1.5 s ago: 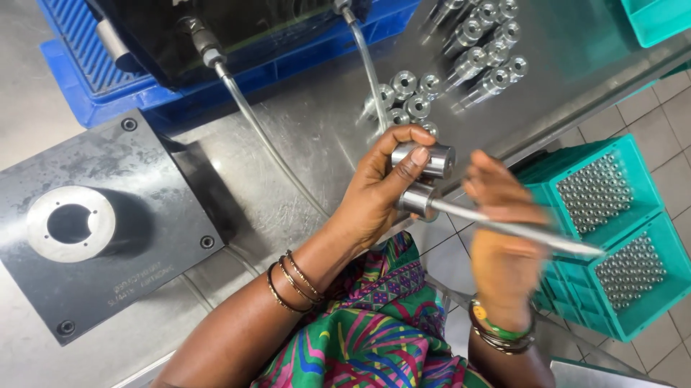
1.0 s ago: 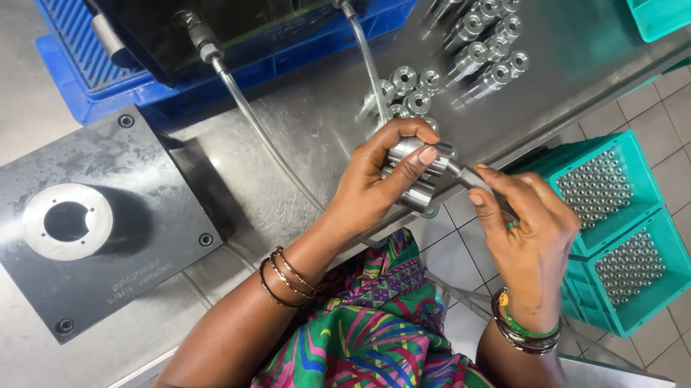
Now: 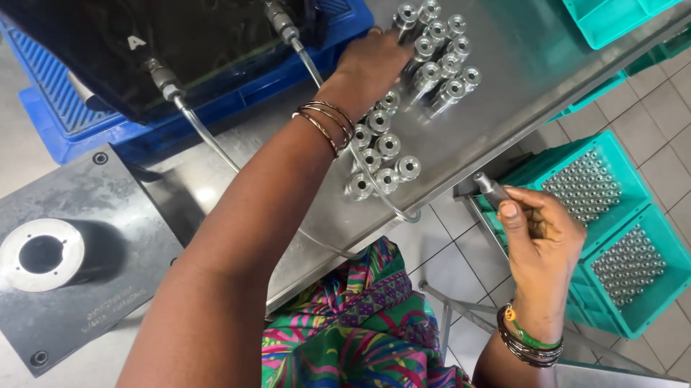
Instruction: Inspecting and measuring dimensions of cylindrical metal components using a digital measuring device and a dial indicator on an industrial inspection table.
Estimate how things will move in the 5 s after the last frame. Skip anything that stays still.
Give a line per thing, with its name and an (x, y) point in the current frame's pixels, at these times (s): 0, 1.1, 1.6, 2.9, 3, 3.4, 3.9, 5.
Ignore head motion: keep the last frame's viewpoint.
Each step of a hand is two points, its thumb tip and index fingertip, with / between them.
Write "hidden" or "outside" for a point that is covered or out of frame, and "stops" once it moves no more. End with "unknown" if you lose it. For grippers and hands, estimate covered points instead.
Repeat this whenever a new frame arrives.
steel plug gauge with knurled handle: (494, 194) (530, 187) (567, 197) (466, 229) (468, 232) (461, 225) (464, 223) (465, 217)
pair of steel cylinders: (402, 67) (445, 113) (439, 177) (361, 195) (362, 197) (356, 190) (360, 193) (360, 193)
left hand: (393, 73)/(405, 47) (450, 128)/(463, 107) (471, 157)/(459, 145) (367, 157)/(379, 157) (369, 159)/(381, 159) (362, 155)/(373, 152) (366, 159)/(375, 156) (373, 161)/(376, 159)
right hand: (504, 203)/(509, 191) (519, 190)/(521, 183) (571, 200)/(553, 191) (468, 253)/(468, 218) (467, 258)/(467, 221) (461, 246)/(457, 215) (470, 242)/(461, 215) (469, 231)/(457, 208)

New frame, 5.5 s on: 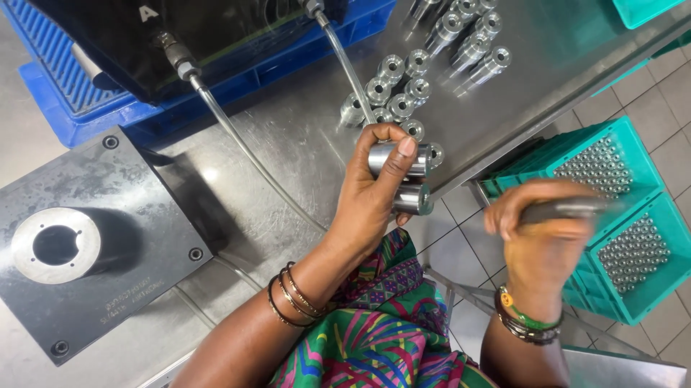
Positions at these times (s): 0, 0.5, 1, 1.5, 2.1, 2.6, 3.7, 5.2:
steel plug gauge with knurled handle: (561, 209) (498, 202) (555, 187) (576, 180) (557, 175) (546, 184) (524, 167) (504, 175)
pair of steel cylinders: (404, 178) (420, 187) (511, 152) (472, 136) (462, 141) (462, 141) (462, 141) hidden
pair of steel cylinders: hidden hidden hidden hidden (487, 63) (488, 89) (411, 193) (385, 154)
left hand: (406, 145)/(408, 141) (445, 168)/(429, 155) (533, 160)/(508, 134) (491, 151)/(479, 123) (481, 90)/(497, 47) (492, 112)/(496, 78) (425, 162)/(432, 148) (395, 131)/(394, 112)
right hand: (569, 233)/(541, 205) (460, 210)/(477, 185) (526, 186)/(543, 176) (560, 177)/(570, 169) (546, 175)/(554, 166) (528, 183)/(543, 167) (578, 171)/(548, 153) (524, 183)/(501, 173)

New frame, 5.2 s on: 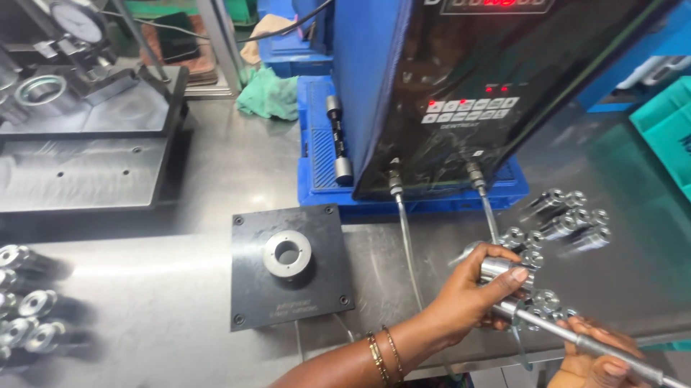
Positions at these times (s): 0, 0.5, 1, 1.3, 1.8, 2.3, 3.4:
steel plug gauge with knurled handle: (592, 345) (647, 359) (559, 331) (532, 344) (639, 357) (632, 366) (615, 358)
pair of steel cylinders: (502, 287) (504, 288) (507, 297) (502, 292) (665, 296) (583, 310) (583, 310)
left hand: (520, 274)/(516, 262) (519, 271)/(516, 260) (532, 296)/(524, 277) (531, 288)/(520, 271) (682, 327)/(687, 295) (600, 329)/(575, 313) (555, 237)/(577, 215)
right hand: (611, 357)/(589, 343) (596, 330)/(580, 315) (542, 326)/(554, 306) (517, 341)/(528, 321) (630, 364)/(624, 349) (627, 369)/(621, 363) (649, 364)/(639, 348)

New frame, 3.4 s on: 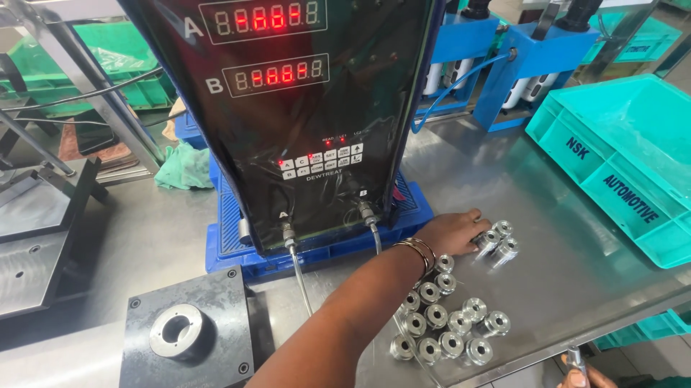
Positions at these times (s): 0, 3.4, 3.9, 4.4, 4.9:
steel plug gauge with knurled handle: (578, 364) (495, 340) (503, 346) (493, 349) (513, 367)
bunch of steel cylinders: (475, 232) (363, 344) (354, 337) stops
left hand: (474, 253)/(488, 228) (367, 306)/(378, 291) (355, 298)/(367, 284) (355, 299)/(367, 286) (357, 300)/(364, 281)
right hand: (607, 365)/(597, 349) (572, 315)/(548, 313) (523, 336)/(506, 335) (511, 340)/(507, 333) (525, 383)/(517, 367)

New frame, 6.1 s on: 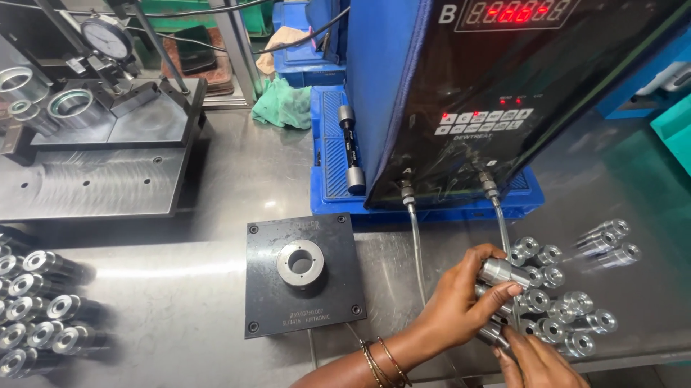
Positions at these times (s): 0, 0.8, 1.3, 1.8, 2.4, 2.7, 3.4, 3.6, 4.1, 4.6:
steel plug gauge with knurled handle: (507, 347) (535, 332) (526, 339) (546, 346) outside outside (635, 372) (628, 372) (661, 387) (623, 364)
bunch of steel cylinders: (497, 300) (506, 316) (505, 316) (515, 320) outside hidden hidden hidden hidden hidden
bunch of three steel cylinders: (612, 240) (612, 240) (612, 240) (612, 240) (612, 240) (612, 240) (611, 248) (610, 262) (637, 267) (546, 296)
left hand: (517, 288)/(500, 254) (529, 308)/(516, 274) (527, 307)/(513, 273) (540, 319)/(531, 281) outside (610, 221)/(621, 200) (620, 275)/(639, 257) (620, 288)/(640, 269) (660, 290)/(650, 268) (588, 266)/(583, 285)
right hand: (502, 352)/(510, 328) (527, 341)/(540, 313) (522, 350)/(532, 329) (536, 344)/(545, 321) (668, 384)/(669, 368) (662, 382)/(661, 368) (617, 364)/(617, 347) (609, 361)/(611, 347) (635, 376)/(644, 387) unknown

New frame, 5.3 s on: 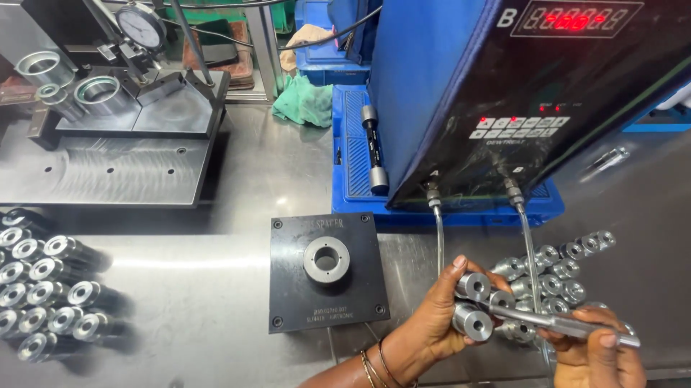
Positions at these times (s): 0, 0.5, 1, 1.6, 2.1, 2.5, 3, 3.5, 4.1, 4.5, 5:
steel plug gauge with knurled handle: (564, 325) (579, 346) (543, 345) (573, 354) (575, 347) (569, 373) (527, 356) (536, 339) (544, 358) (517, 363) (618, 370)
bunch of three steel cylinders: (478, 304) (473, 301) (480, 313) (477, 307) (484, 314) (468, 297) (476, 310) (479, 311) (483, 315) (475, 308) (539, 281)
left hand: (459, 253)/(481, 280) (471, 262)/(477, 275) (481, 282)/(488, 289) (480, 277)/(487, 285) (500, 297)/(495, 296) (463, 268)/(474, 276) (485, 286)/(487, 287) (498, 300)/(490, 297) (516, 315)/(495, 301) (509, 303)/(491, 297) (596, 295)/(559, 269)
right hand: (611, 333)/(581, 329) (590, 355)/(591, 350) (538, 343)/(537, 329) (597, 370)/(586, 359) (578, 352)/(566, 336) (597, 387)/(579, 374) (517, 360)/(510, 342) (520, 341)/(524, 314) (524, 350)/(537, 329) (502, 362)/(511, 341) (596, 363)/(599, 345)

